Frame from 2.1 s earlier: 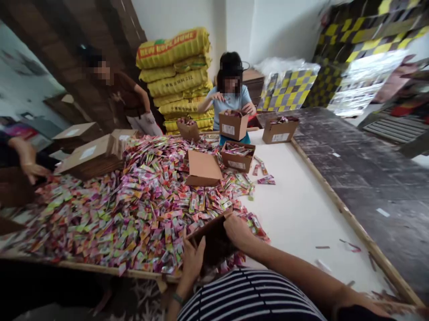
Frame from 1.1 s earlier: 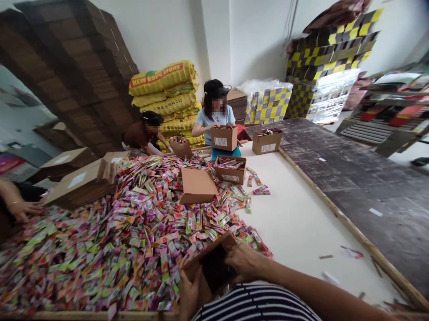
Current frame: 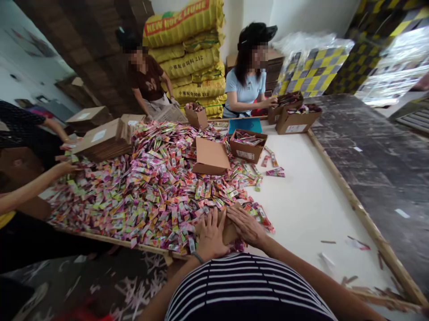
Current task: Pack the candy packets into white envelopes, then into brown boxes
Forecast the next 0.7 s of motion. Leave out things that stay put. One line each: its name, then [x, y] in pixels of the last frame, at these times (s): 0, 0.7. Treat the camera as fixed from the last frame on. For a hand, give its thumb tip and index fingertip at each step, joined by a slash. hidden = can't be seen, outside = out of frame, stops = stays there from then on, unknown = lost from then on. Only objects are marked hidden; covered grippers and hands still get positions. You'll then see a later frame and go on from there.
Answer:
small brown cardboard box: [225, 233] [220, 223]
left hand: [234, 243]/[225, 210] [223, 234]/[218, 210]
right hand: [234, 224]/[225, 214] [223, 213]/[222, 200]

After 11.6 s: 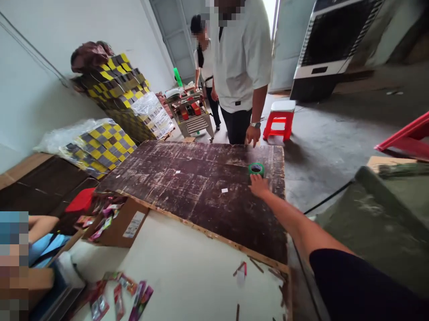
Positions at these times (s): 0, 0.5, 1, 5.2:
green tape roll: [256, 169] [261, 180] [260, 307] hidden
right hand: [250, 186]/[250, 176] [258, 186]/[259, 185] outside unknown

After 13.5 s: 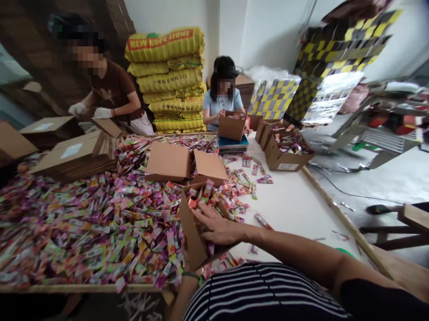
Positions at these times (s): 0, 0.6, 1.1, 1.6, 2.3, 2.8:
small brown cardboard box: [204, 228] [222, 224] [222, 214] [252, 191] [239, 158] [235, 152]
right hand: [202, 231]/[192, 205] [223, 186]/[220, 187] [221, 243]/[213, 213] [249, 194]/[244, 196] [240, 161]/[236, 160] [227, 158]/[228, 158]

